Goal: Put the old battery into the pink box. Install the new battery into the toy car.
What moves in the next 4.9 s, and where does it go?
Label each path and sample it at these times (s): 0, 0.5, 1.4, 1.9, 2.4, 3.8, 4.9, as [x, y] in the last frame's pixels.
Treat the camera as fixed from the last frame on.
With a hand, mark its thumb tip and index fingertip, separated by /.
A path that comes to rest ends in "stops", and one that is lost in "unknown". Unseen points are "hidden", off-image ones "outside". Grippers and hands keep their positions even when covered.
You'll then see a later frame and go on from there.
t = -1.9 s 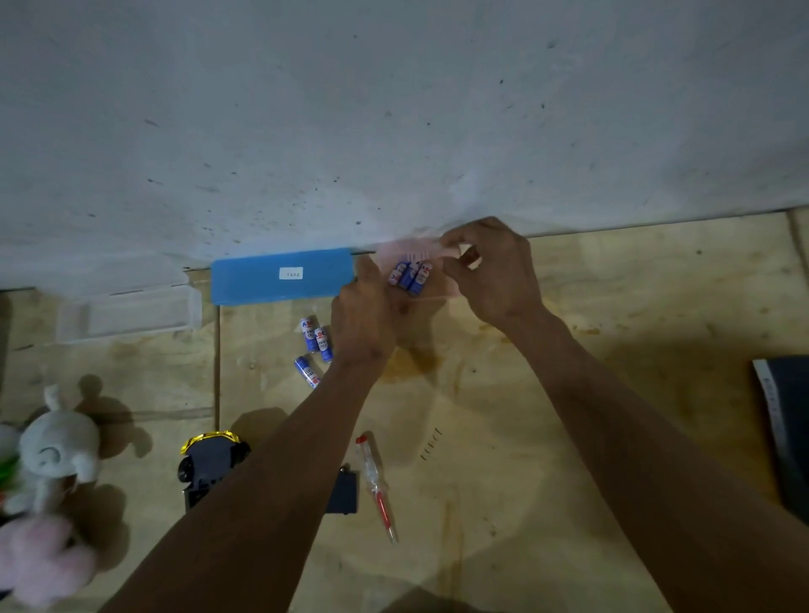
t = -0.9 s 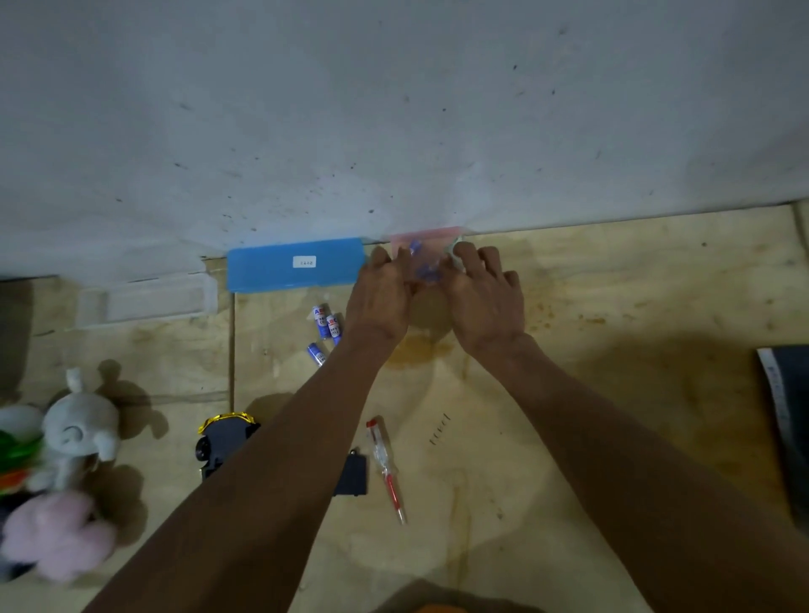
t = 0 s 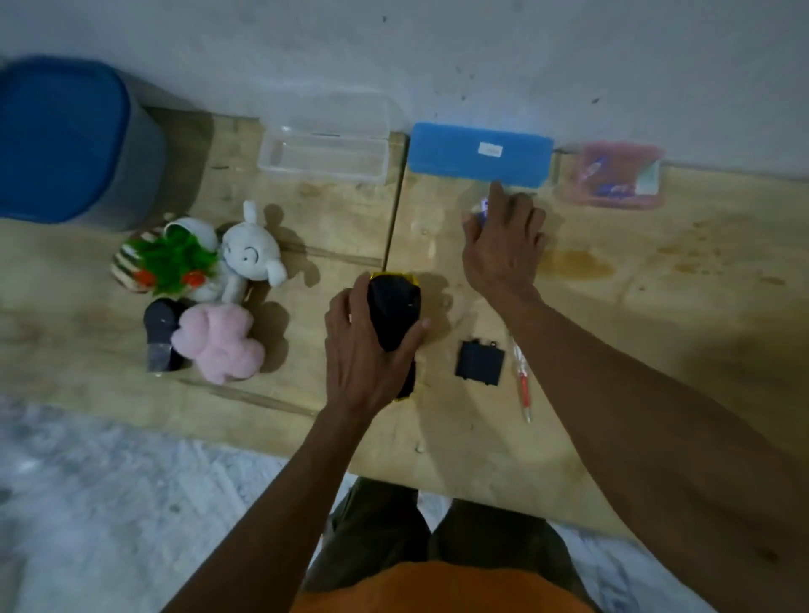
gold toy car with black underside: [393, 326] [401, 324] [358, 371] [373, 418] [411, 507] [335, 451] [342, 459]
blue AA battery: [484, 210] [479, 247] [464, 359] [484, 447] [537, 489] [343, 467] [324, 470]
blue AA battery: hidden hidden [450, 360] [462, 440] [510, 519] [413, 473] [431, 472]
blue AA battery: hidden hidden [454, 392] [482, 486] hidden [416, 512] [436, 523]
left hand: [428, 322]/[366, 276] [433, 341]/[367, 278] [388, 393]/[336, 305] [411, 467]/[349, 350] [463, 585]/[391, 457] [339, 527]/[297, 405] [352, 536]/[314, 415]
right hand: [472, 217]/[499, 190] [451, 225]/[473, 231] [463, 314]/[426, 331] [458, 421]/[426, 396] [499, 494]/[486, 474] [338, 474]/[354, 462] [403, 459]/[396, 447]

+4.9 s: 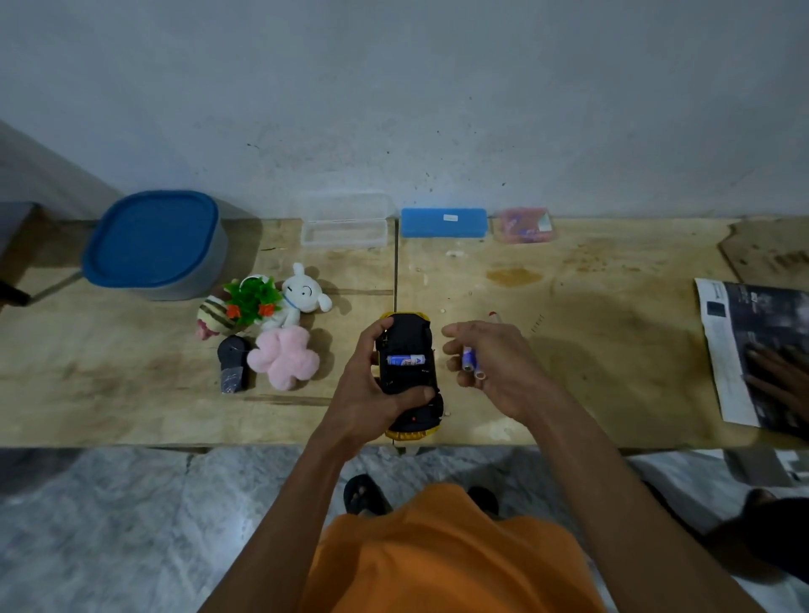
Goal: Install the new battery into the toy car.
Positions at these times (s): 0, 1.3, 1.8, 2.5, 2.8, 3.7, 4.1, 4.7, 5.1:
gold toy car with black underside: [408, 374] [422, 384] [422, 375] [413, 380] [413, 383] [407, 390] [404, 391] [373, 388] [348, 388]
blue AA battery: [406, 360] hidden [404, 357] [409, 364] [411, 368] [404, 374] [400, 375] [369, 374] [347, 376]
blue AA battery: [468, 358] [407, 372] [407, 367] [411, 375] [412, 379] [406, 385] [397, 387] [370, 385] [347, 387]
blue AA battery: [479, 373] hidden hidden [444, 361] [446, 365] [432, 346] [417, 384] [368, 398] [345, 399]
left hand: [431, 394]/[399, 320] [438, 412]/[416, 328] [436, 407]/[415, 322] [430, 417]/[403, 334] [432, 421]/[404, 336] [423, 429]/[396, 339] [419, 432]/[392, 343] [385, 434]/[360, 343] [353, 436]/[345, 346]
right hand: [453, 334]/[446, 338] [410, 367]/[400, 360] [405, 364]/[405, 362] [442, 356]/[432, 345] [442, 353]/[430, 345] [431, 349]/[424, 339] [418, 381]/[428, 374] [377, 390]/[391, 393] [349, 392]/[362, 367]

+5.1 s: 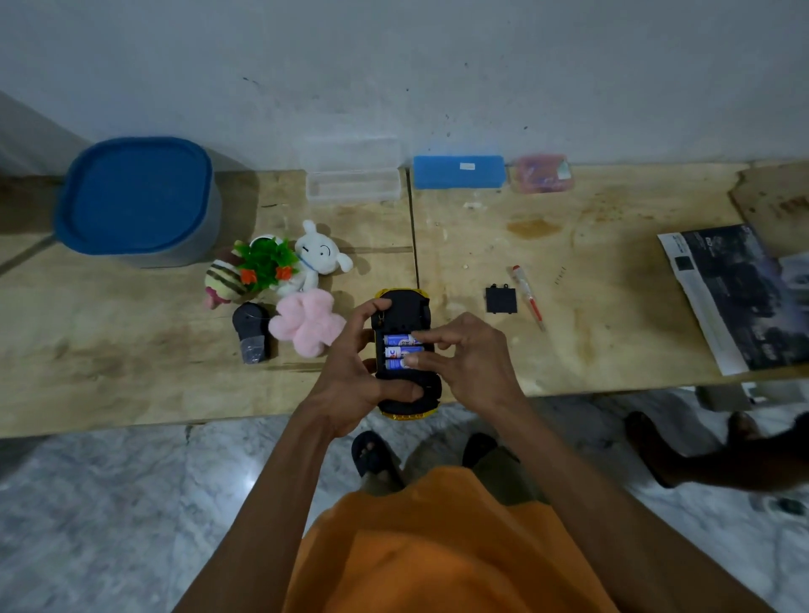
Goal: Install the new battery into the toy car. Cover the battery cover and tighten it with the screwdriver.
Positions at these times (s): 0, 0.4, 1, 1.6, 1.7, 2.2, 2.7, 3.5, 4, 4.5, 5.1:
gold toy car with black underside: [404, 353] [431, 347] [457, 296] [460, 288] [459, 283] [500, 262] [511, 264] [507, 261] [502, 260] [487, 266] [490, 277]
black battery cover: [501, 300] [501, 300] [499, 300] [499, 301] [496, 288] [493, 259] [500, 265] [494, 266] [484, 269] [480, 269] [484, 279]
red and clear screwdriver: [527, 296] [527, 296] [527, 296] [527, 296] [527, 296] [527, 296] [527, 296] [527, 296] [527, 296] [527, 296] [515, 276]
blue AA battery: [402, 340] [426, 334] [454, 285] [456, 277] [455, 272] hidden hidden hidden hidden hidden hidden
blue AA battery: [403, 351] [427, 344] [456, 293] [459, 286] [458, 281] hidden hidden hidden hidden hidden hidden
blue AA battery: [401, 364] [429, 354] [458, 302] [461, 294] [461, 290] [500, 274] [510, 277] hidden hidden hidden hidden
left hand: [415, 400]/[395, 309] [444, 387]/[426, 307] [474, 327]/[441, 260] [479, 320]/[445, 253] [478, 316]/[445, 248] [518, 305]/[483, 224] [529, 309]/[495, 225] [525, 303]/[495, 221] [523, 293]/[488, 225] [495, 278]/[473, 229] [495, 290]/[476, 235]
right hand: [406, 357]/[414, 330] [439, 340]/[440, 331] [506, 294]/[507, 280] [508, 285]/[507, 287] [507, 275]/[509, 274] [510, 235]/[508, 235] [514, 242]/[514, 241] [506, 246]/[505, 237] [504, 250]/[496, 243] [519, 237]/[511, 227] [521, 269]/[522, 238]

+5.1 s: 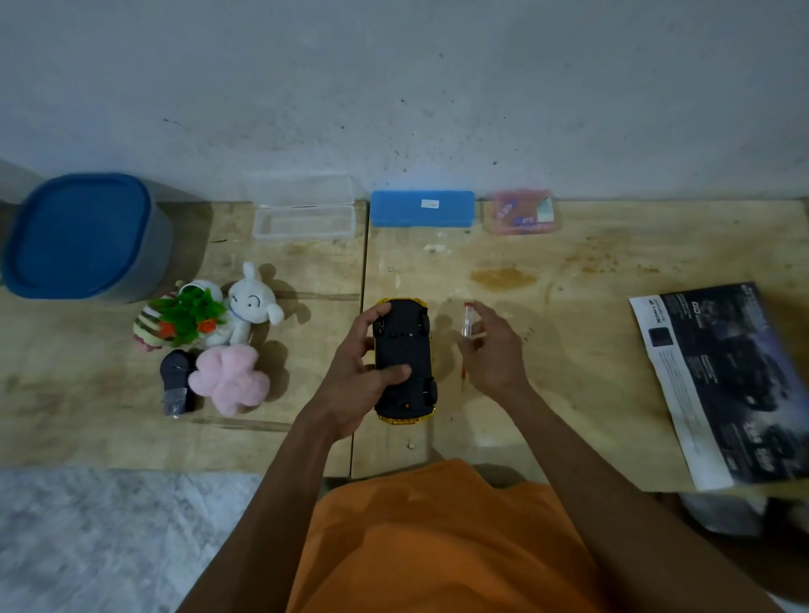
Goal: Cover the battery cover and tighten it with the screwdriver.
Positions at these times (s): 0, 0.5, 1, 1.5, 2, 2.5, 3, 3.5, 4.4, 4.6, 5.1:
gold toy car with black underside: [403, 360] [409, 357] [407, 359] [407, 364] [405, 369] [402, 374] [400, 378] [399, 380] [362, 390] [329, 394] [330, 367]
black battery cover: [403, 356] [407, 351] [406, 353] [406, 357] [404, 361] [401, 365] [400, 369] [398, 371] [365, 380] [338, 384] hidden
red and clear screwdriver: [466, 339] [450, 285] [446, 293] [442, 303] [430, 313] [420, 323] [416, 325] [418, 322] [398, 343] [373, 369] [361, 432]
left hand: [408, 376]/[393, 309] [411, 372]/[400, 299] [410, 374]/[398, 300] [412, 377]/[398, 304] [409, 383]/[395, 309] [406, 388]/[392, 315] [404, 392]/[391, 317] [402, 392]/[391, 320] [364, 383]/[337, 318] [324, 359]/[316, 319] [338, 340]/[331, 306]
right hand: [465, 337]/[471, 299] [444, 283]/[469, 228] [443, 287]/[471, 235] [438, 295]/[464, 243] [433, 292]/[447, 249] [428, 293]/[435, 257] [428, 295]/[434, 262] [425, 303]/[434, 262] [413, 318]/[436, 280] [405, 337]/[431, 300] [407, 394]/[428, 362]

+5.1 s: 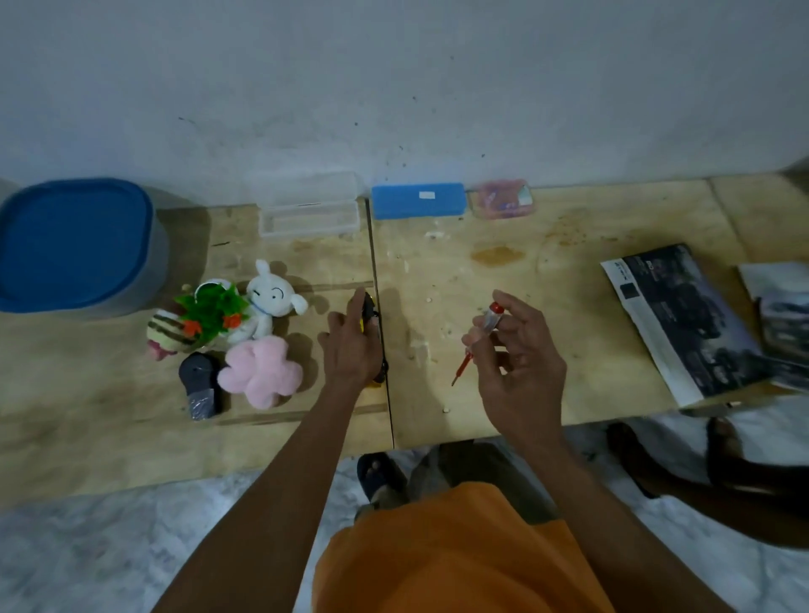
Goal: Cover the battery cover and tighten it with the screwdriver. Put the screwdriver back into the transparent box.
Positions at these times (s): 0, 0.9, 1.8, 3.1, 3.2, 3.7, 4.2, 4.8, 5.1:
gold toy car with black underside: [373, 339] [412, 319] [418, 332] [410, 336] stops
red and clear screwdriver: [479, 340] [539, 270] [474, 243] [288, 200] [288, 200] hidden hidden hidden hidden
left hand: [372, 316]/[358, 287] [429, 304]/[409, 279] [420, 296]/[397, 283] [283, 228]/[263, 216] [282, 227]/[263, 215] [277, 232]/[255, 194] [278, 217]/[270, 203] [271, 227]/[261, 203] [229, 279]/[217, 257]
right hand: [482, 327]/[498, 295] [527, 268]/[540, 231] [473, 241]/[459, 247] [304, 201]/[302, 192] [316, 190]/[305, 168] [316, 219]/[314, 207] [318, 215]/[322, 208] [322, 239]/[311, 209] [282, 279]/[272, 255]

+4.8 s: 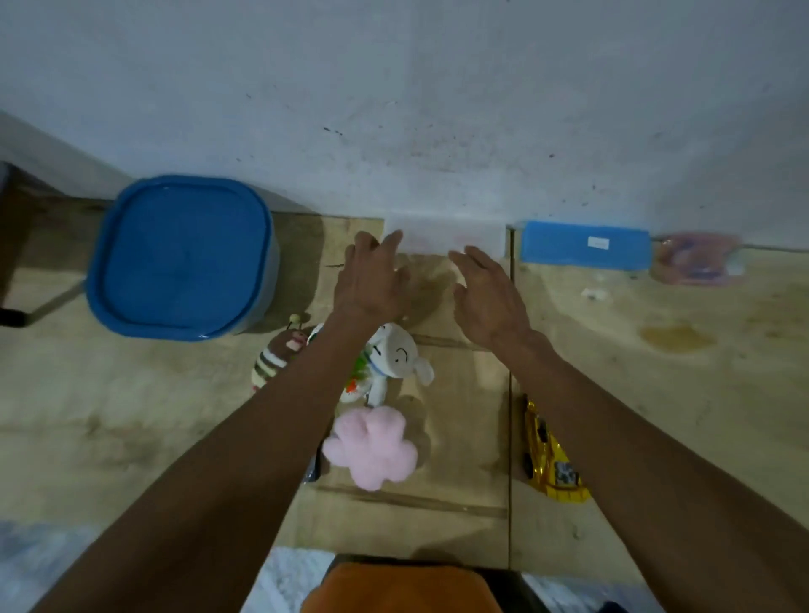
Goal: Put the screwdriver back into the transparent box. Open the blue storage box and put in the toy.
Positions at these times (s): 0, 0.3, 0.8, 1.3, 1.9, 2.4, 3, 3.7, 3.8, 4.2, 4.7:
blue storage box lid: [180, 258] [180, 258] [180, 258] [178, 257] [177, 255] [170, 256] [156, 251] [113, 468] [124, 462] [142, 446] [116, 455]
left hand: [405, 267]/[395, 230] [361, 351]/[348, 316] [155, 379]/[134, 350] [122, 249]/[99, 238] [133, 258]/[102, 226] [128, 288]/[96, 237] [122, 277]/[89, 234] [105, 486]/[43, 426] [114, 483]/[58, 425] [139, 463]/[84, 412] [248, 390]/[243, 350]
right hand: [462, 289]/[455, 247] [424, 362]/[415, 325] [261, 360]/[262, 328] [217, 269]/[259, 235] [222, 266]/[263, 238] [219, 272]/[261, 248] [211, 268]/[255, 254] [171, 478]/[211, 432] [180, 469]/[221, 426] [205, 458]/[246, 423] [360, 407]/[408, 383]

